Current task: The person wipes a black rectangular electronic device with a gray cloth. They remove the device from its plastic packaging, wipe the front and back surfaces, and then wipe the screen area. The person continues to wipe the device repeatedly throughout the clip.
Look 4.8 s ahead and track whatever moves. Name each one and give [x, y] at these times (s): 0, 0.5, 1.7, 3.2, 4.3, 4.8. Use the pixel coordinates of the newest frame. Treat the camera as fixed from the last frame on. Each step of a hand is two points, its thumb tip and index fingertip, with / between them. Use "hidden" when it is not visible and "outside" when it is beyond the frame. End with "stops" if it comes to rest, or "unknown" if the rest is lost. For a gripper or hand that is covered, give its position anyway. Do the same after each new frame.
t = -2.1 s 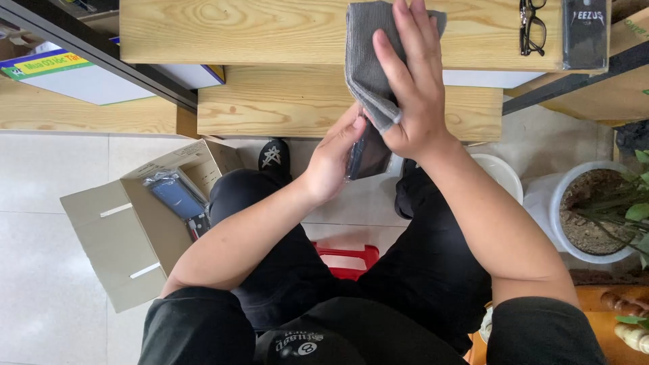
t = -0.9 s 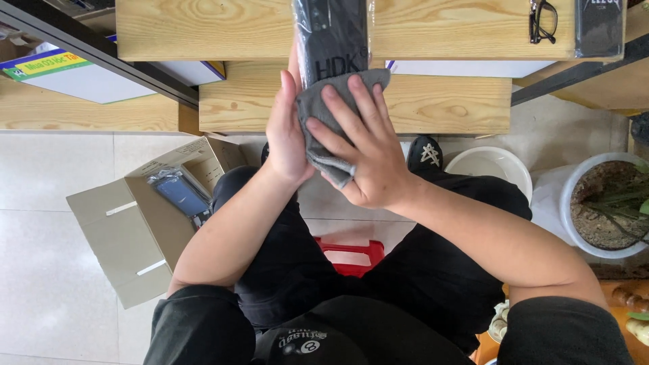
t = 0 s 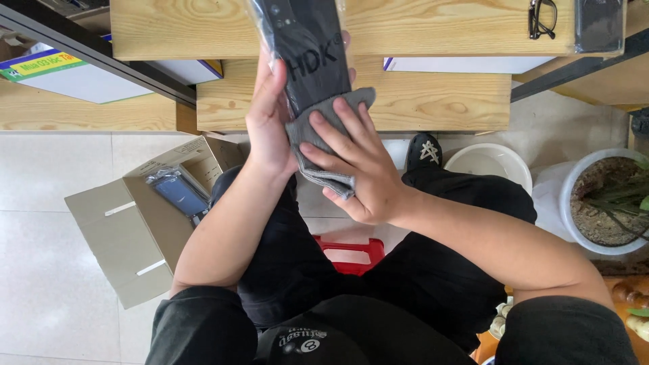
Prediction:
black phone case in clear plastic bag: [314, 63] [371, 93] [330, 72] [343, 86] [353, 86] [282, 46]
gray cloth: [327, 140] [396, 56] [343, 141] [364, 85] [390, 91] [355, 116]
left hand: [282, 61]/[297, 19] [363, 108]/[363, 57] [296, 65]/[296, 15] [339, 91]/[335, 33] [333, 85]/[334, 36] [242, 37]/outside
right hand: [322, 186]/[301, 148] [388, 104]/[397, 31] [340, 195]/[305, 169] [344, 128]/[356, 68] [384, 88]/[378, 55] [360, 104]/[344, 88]

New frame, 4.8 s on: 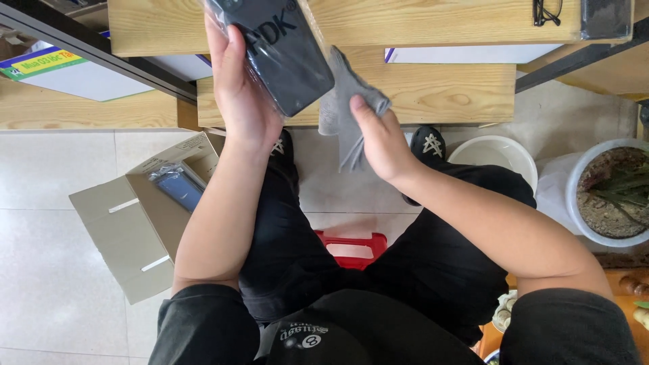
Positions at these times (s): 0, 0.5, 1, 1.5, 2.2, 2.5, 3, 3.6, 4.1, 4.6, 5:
black phone case in clear plastic bag: [275, 36] [368, 94] [368, 100] [342, 81] [365, 97] [326, 64] [266, 45] [362, 103] [333, 83] [276, 57] [293, 54]
gray cloth: [351, 107] [370, 44] [378, 47] [342, 83] [376, 46] [333, 100] [337, 148] [372, 59] [344, 99] [329, 140] [385, 114]
left hand: [233, 28]/outside [356, 88]/[371, 55] [353, 96]/[371, 63] [293, 61]/[335, 42] [337, 98]/[375, 54] [286, 65]/[301, 21] [207, 27]/[240, 6] [337, 83]/[370, 64] [291, 62]/[342, 58] [206, 33]/[236, 8] [302, 66]/[286, 39]
right hand: [356, 95]/[340, 79] [357, 93]/[341, 31] [373, 81]/[371, 13] [330, 137]/[315, 74] [363, 87]/[363, 18] [317, 157]/[298, 105] [341, 148]/[320, 111] [359, 119]/[335, 52] [338, 162]/[306, 126] [336, 192]/[307, 178] [432, 63]/[373, 57]

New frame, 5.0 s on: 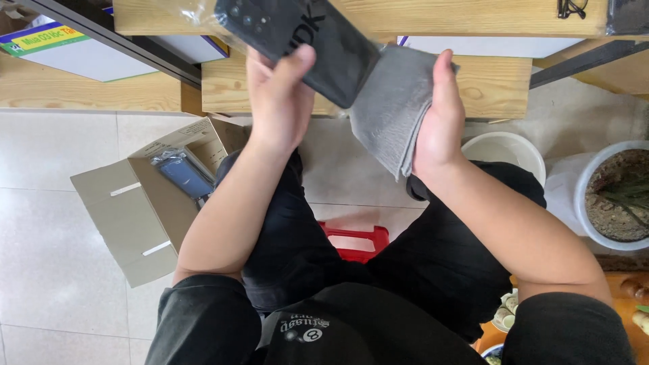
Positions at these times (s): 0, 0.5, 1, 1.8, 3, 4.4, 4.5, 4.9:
black phone case in clear plastic bag: [301, 38] [313, 41] [301, 49] [325, 59] [269, 29] [312, 38] [323, 47] [345, 61]
gray cloth: [396, 105] [403, 113] [396, 110] [424, 95] [390, 113] [406, 103] [423, 91] [439, 74]
left hand: [311, 51]/[294, 20] [351, 72]/[348, 71] [343, 79]/[339, 100] [366, 91]/[374, 97] [310, 51]/[311, 24] [346, 70]/[354, 53] [361, 80]/[365, 96] [377, 98]/[376, 89]
right hand: [450, 52]/[386, 43] [425, 103]/[416, 56] [396, 130]/[407, 63] [454, 112]/[424, 46] [439, 109]/[399, 84] [426, 112]/[403, 47] [450, 100]/[425, 36] [453, 93]/[444, 51]

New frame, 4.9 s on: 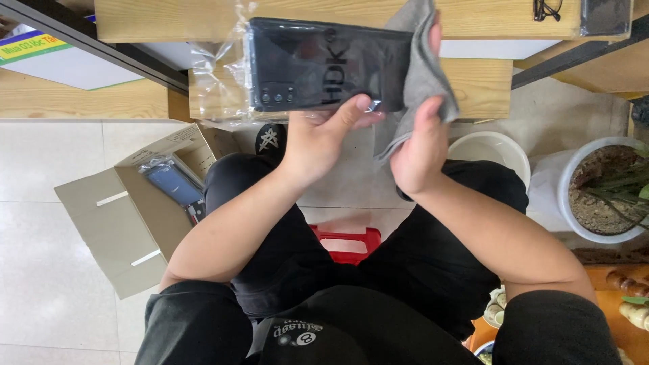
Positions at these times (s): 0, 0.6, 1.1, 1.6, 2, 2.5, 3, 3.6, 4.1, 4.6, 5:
black phone case in clear plastic bag: [332, 66] [258, 31] [304, 53] [355, 85] [374, 100] [331, 67] [367, 102] [326, 57] [348, 89] [362, 93] [331, 68]
gray cloth: [424, 77] [351, 129] [354, 109] [397, 75] [440, 57] [364, 109] [411, 68] [430, 67] [381, 88] [434, 56] [337, 114]
left hand: [364, 101]/[364, 93] [295, 53]/[309, 56] [284, 55]/[287, 25] [342, 97]/[349, 51] [359, 101]/[371, 57] [307, 69]/[321, 29] [344, 102]/[363, 60] [292, 55]/[309, 22] [323, 81]/[353, 53] [335, 77]/[357, 51] [286, 53]/[331, 47]
right hand: [437, 96]/[428, 55] [375, 129]/[367, 164] [354, 159]/[347, 97] [391, 106]/[409, 30] [466, 40]/[441, 15] [372, 133]/[363, 70] [409, 81]/[422, 2] [469, 66]/[448, 10] [378, 104]/[382, 35] [475, 19]/[467, 21] [306, 161]/[295, 108]

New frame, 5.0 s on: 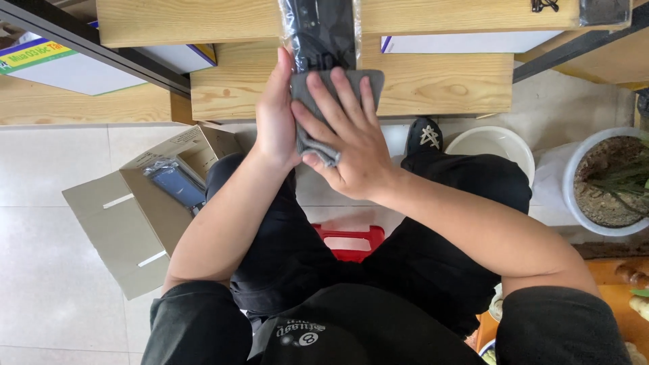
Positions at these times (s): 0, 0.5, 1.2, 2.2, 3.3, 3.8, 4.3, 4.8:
black phone case in clear plastic bag: [327, 63] [364, 98] [354, 78] [367, 107] [339, 71] [364, 92] [331, 69] [368, 97]
gray cloth: [335, 109] [377, 58] [449, 42] [396, 49] [382, 73] [430, 53] [336, 102] [380, 69]
left hand: [282, 50]/[326, 42] [360, 104]/[385, 83] [331, 76]/[352, 37] [366, 118]/[384, 77] [308, 65]/[337, 37] [336, 81]/[367, 57] [294, 60]/[336, 34] [368, 108]/[382, 63]
right hand: [304, 156]/[293, 104] [371, 78]/[357, 23] [474, 15]/outside [385, 59]/[371, 11] [374, 91]/[385, 24] [452, 21]/[452, 4] [320, 146]/[309, 87] [385, 92]/[375, 21]

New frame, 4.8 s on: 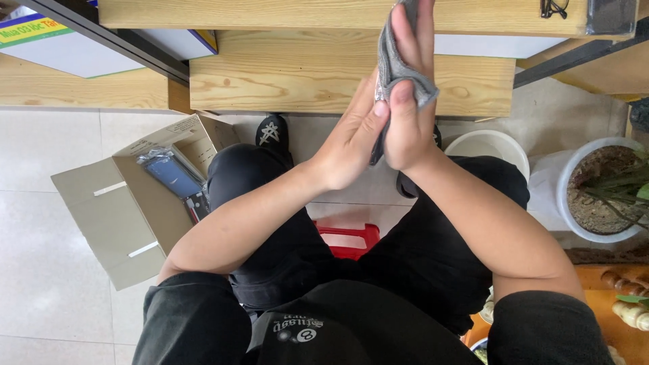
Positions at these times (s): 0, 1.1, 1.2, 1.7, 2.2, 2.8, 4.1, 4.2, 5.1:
black phone case in clear plastic bag: [383, 91] [348, 64] [357, 74] [376, 79] [343, 66] [391, 92] [357, 105] [361, 103] [361, 117]
gray cloth: [400, 63] [371, 117] [384, 107] [433, 71] [372, 112] [435, 69] [371, 80] [370, 75] [381, 80]
left hand: [384, 103]/[399, 57] [346, 69]/[331, 13] [360, 76]/[343, 21] [359, 78]/[354, 23] [345, 69]/[325, 15] [385, 92]/[383, 35] [357, 92]/[355, 22] [352, 108]/[365, 68] [376, 115]/[376, 120]
right hand: [405, 86]/[397, 12] [383, 150]/[365, 75] [403, 137]/[384, 58] [497, 69]/outside [399, 140]/[357, 72] [475, 86]/[443, 5] [390, 141]/[356, 65] [388, 134]/[350, 65] [387, 138]/[344, 88]

